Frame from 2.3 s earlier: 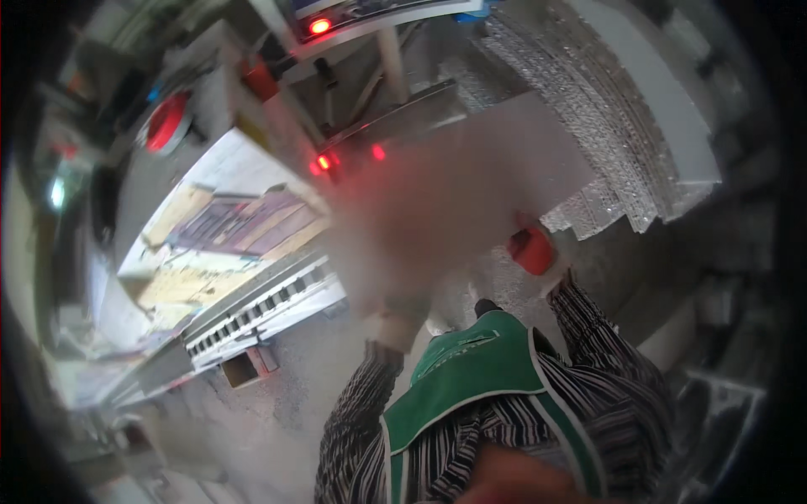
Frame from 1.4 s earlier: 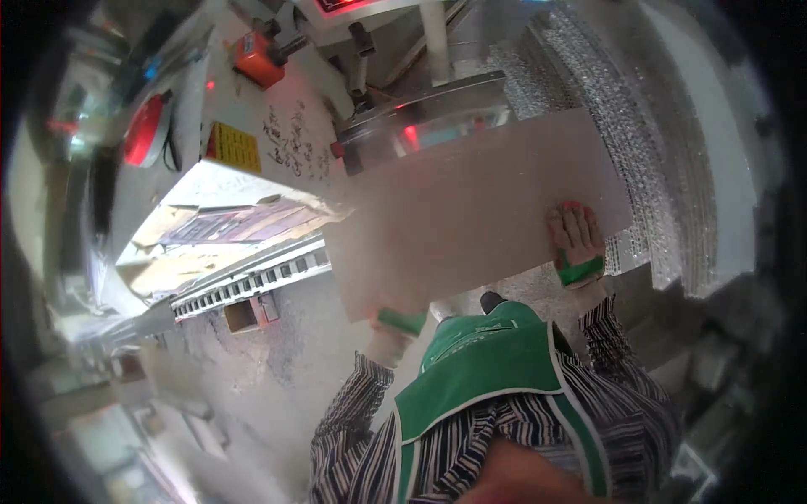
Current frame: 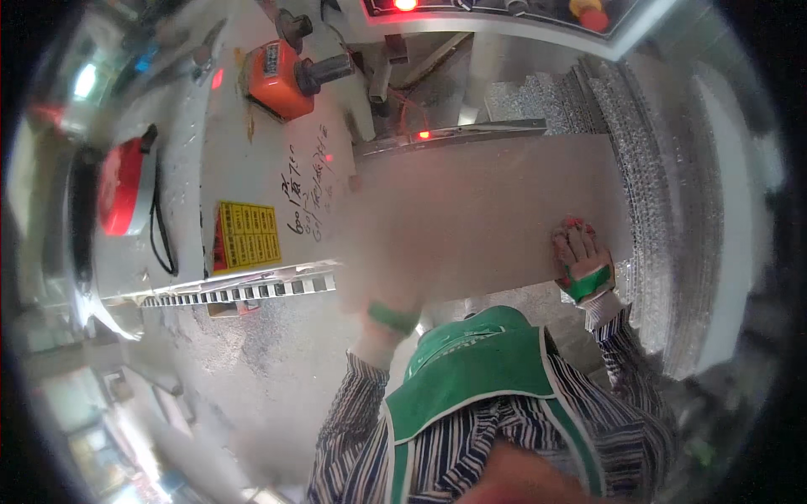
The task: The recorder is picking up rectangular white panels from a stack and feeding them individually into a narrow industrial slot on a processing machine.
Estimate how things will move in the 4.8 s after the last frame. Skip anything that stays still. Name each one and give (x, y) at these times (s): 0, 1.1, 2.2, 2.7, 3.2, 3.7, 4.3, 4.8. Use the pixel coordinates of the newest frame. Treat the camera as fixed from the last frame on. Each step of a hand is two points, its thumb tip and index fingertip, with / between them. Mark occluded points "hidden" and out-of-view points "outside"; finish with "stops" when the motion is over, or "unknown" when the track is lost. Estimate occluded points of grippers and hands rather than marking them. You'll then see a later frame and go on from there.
white rectangular panel: (479, 220) (389, 226) (296, 262) (159, 331) stops
white rectangular panel: (729, 208) (729, 208) (729, 208) (729, 208) (703, 221) (678, 250) (559, 298) (537, 366)
left hand: (417, 294)/(425, 263) (313, 305)/(309, 284) (377, 382)/(370, 359) (504, 358)/(509, 329) (710, 274)/(702, 276) (672, 290)/(668, 278) (508, 427)/(516, 409) (461, 442)/(465, 430)
right hand: (563, 267)/(560, 232) (467, 297)/(457, 256) (376, 265)/(371, 241) (575, 378)/(603, 348) (650, 386)/(649, 362) (675, 411)/(683, 380) (546, 453)/(541, 435) (630, 417)/(643, 390)

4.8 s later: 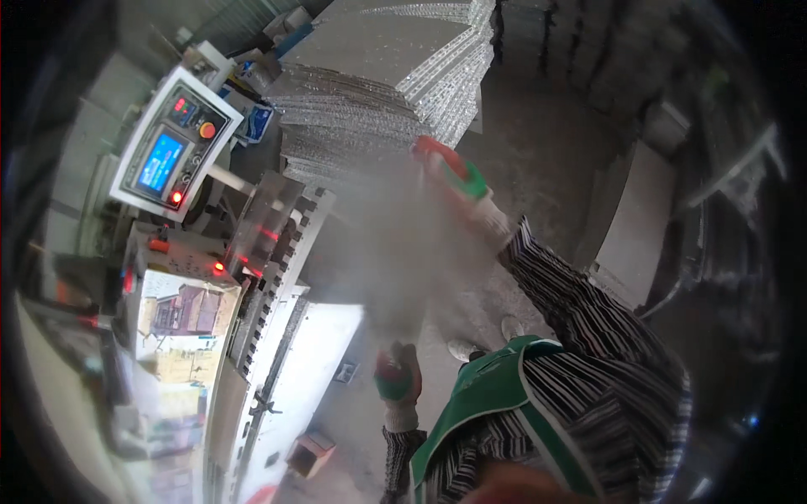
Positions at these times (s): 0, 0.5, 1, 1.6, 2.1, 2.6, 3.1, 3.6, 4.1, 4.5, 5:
white rectangular panel: (403, 252) (351, 325) (350, 300) (314, 260) (297, 234) (292, 226) (287, 224) (280, 237) (278, 259) (265, 290) (262, 315)
left hand: (406, 350)/(397, 338) (389, 385)/(369, 379) (380, 328)/(374, 315) (346, 276)/(346, 264) (331, 301)/(307, 289) (310, 294)/(291, 280) (308, 289)/(291, 277) (301, 307)/(284, 291) (284, 334)/(270, 318) (288, 348)/(265, 337) (330, 367)/(311, 359)
right hand: (439, 168)/(427, 152) (471, 306)/(465, 294) (430, 308)/(399, 288) (387, 223)/(360, 215) (379, 194)/(350, 185) (360, 194)/(335, 182) (353, 186)/(333, 180) (339, 202)/(321, 197) (326, 235)/(307, 229) (316, 253)/(296, 248) (307, 271)/(288, 269)

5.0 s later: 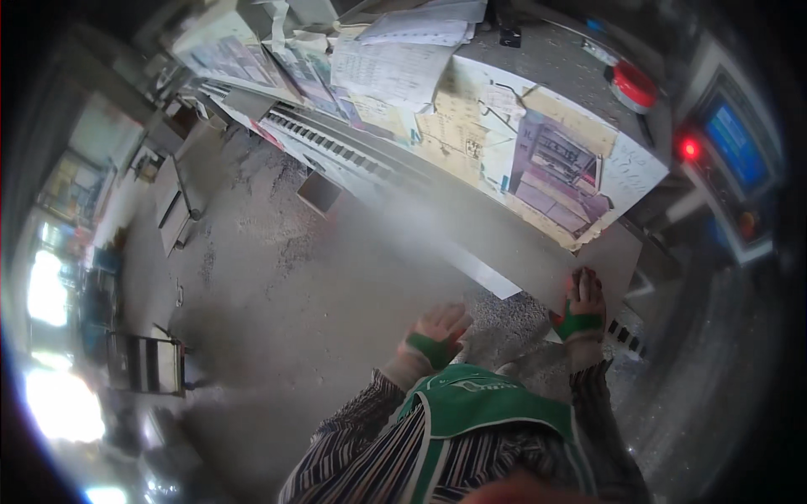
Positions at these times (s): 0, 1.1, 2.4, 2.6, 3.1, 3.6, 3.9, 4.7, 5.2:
white rectangular panel: (530, 252) (354, 140) stops
white rectangular panel: (725, 425) (725, 425) (653, 420) (631, 398) (557, 362) (585, 334) (599, 322) (622, 313) (624, 304)
left hand: (458, 344)/(469, 318) (627, 395)/(639, 386) (557, 385)/(586, 367) (537, 352)/(563, 335) (466, 352)/(479, 319) (526, 369)/(553, 351) (551, 343)/(574, 326) (552, 326)/(577, 304) (548, 317)/(571, 297)

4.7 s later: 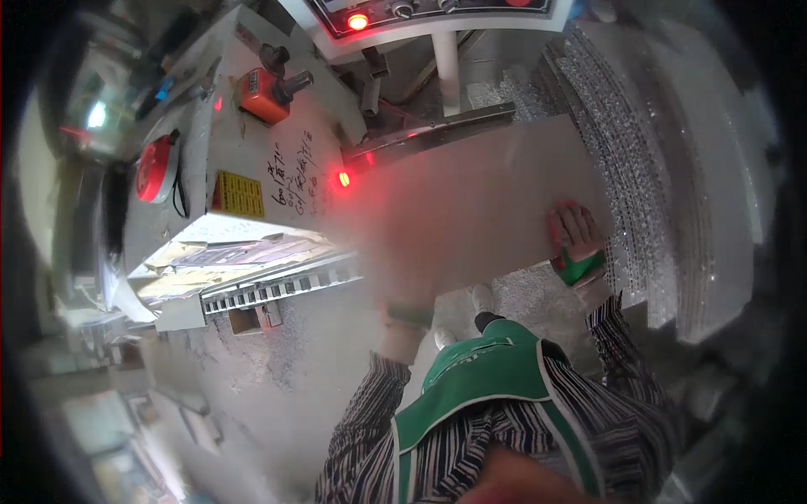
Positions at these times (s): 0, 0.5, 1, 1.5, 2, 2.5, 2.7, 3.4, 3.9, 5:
white rectangular panel: (477, 208) (473, 200) (469, 208) (462, 210) (435, 221) (413, 233) (381, 232) (339, 244) (219, 278) (219, 278)
white rectangular panel: (712, 189) (712, 189) (712, 189) (712, 189) (712, 189) (712, 189) (712, 189) (712, 189) (712, 189) (655, 209)
left hand: (430, 281)/(426, 247) (421, 277)/(419, 244) (410, 281)/(409, 249) (405, 279)/(404, 248) (362, 292)/(358, 264) (335, 306)/(318, 283) (338, 335)/(319, 312) (380, 379)/(376, 358) (476, 355)/(477, 321) (589, 280)/(603, 257)
right hand: (558, 242)/(556, 212) (556, 244)/(550, 211) (550, 247)/(542, 213) (542, 244)/(534, 215) (497, 259)/(487, 230) (451, 274)/(440, 240) (437, 272)/(423, 244) (370, 282)/(349, 257) (591, 326)/(622, 302) (710, 312)/(731, 292)

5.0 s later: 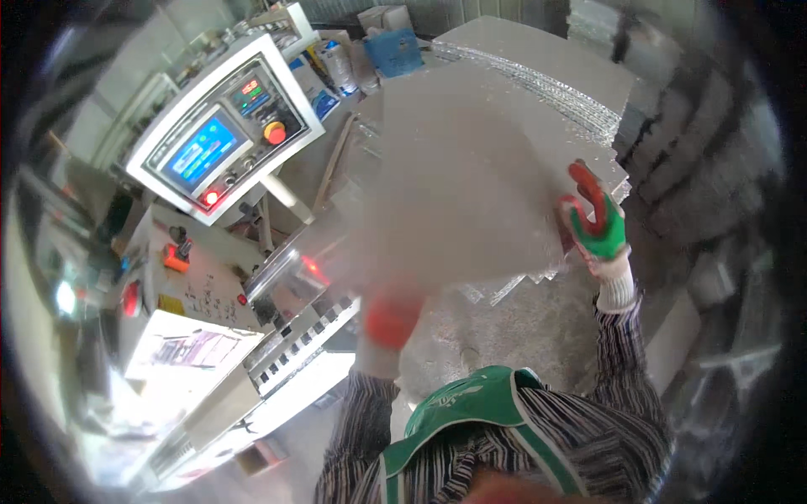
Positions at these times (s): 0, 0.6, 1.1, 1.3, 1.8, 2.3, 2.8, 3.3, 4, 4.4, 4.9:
white rectangular panel: (460, 189) (363, 322) (341, 354) (340, 341) (350, 307) (342, 296) (337, 284) (337, 288) (331, 292) (326, 299) (324, 311)
left hand: (388, 277)/(398, 255) (290, 402)/(298, 381) (335, 437)/(302, 416) (371, 426)/(344, 397) (350, 360)/(331, 339) (346, 351)/(331, 328) (336, 352)/(321, 327) (332, 353)/(317, 330) (329, 350)/(315, 326) (321, 358)/(307, 335) (297, 383)/(289, 368)
right hand: (566, 210)/(569, 175) (436, 317)/(430, 293) (399, 345)/(389, 332) (387, 336)/(377, 323) (386, 331)/(375, 323) (417, 282)/(398, 258) (407, 274)/(392, 257) (404, 281)/(389, 263) (410, 279)/(389, 259) (400, 289)/(381, 270) (367, 319)/(353, 302)

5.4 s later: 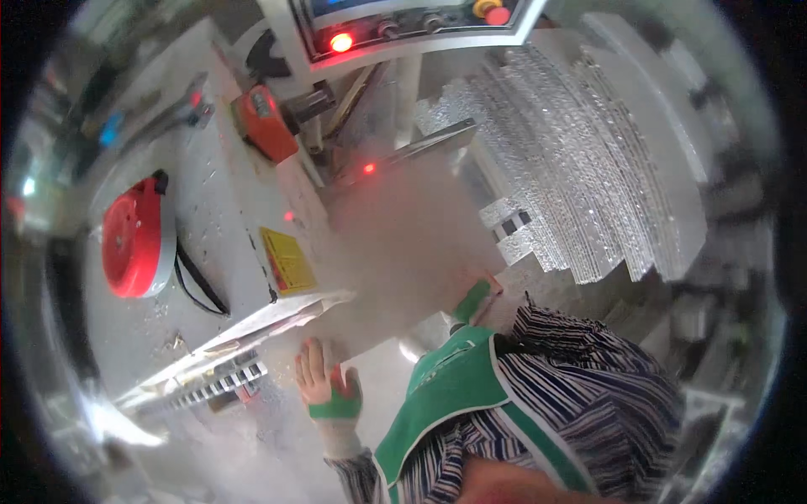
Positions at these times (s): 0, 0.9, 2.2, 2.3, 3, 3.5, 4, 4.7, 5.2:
white rectangular panel: (385, 265) (290, 322) (205, 371) stops
white rectangular panel: (662, 145) (662, 145) (634, 169) (638, 181) (477, 310) (450, 284) (457, 253) (459, 242) (446, 249)
left hand: (348, 371)/(329, 345) (398, 399)/(389, 377) (614, 224)/(619, 203) (603, 255)/(608, 229) (402, 387)/(394, 352) (485, 379)/(480, 348) (442, 318)/(431, 293) (422, 334)/(424, 305) (445, 317)/(435, 288)
right hand: (436, 294)/(423, 273) (356, 329)/(337, 311) (675, 229)/(681, 214) (672, 242)/(678, 223) (559, 291)/(545, 279) (505, 283)/(497, 267) (498, 299)/(487, 293) (382, 236)/(372, 218) (528, 187)/(527, 160)

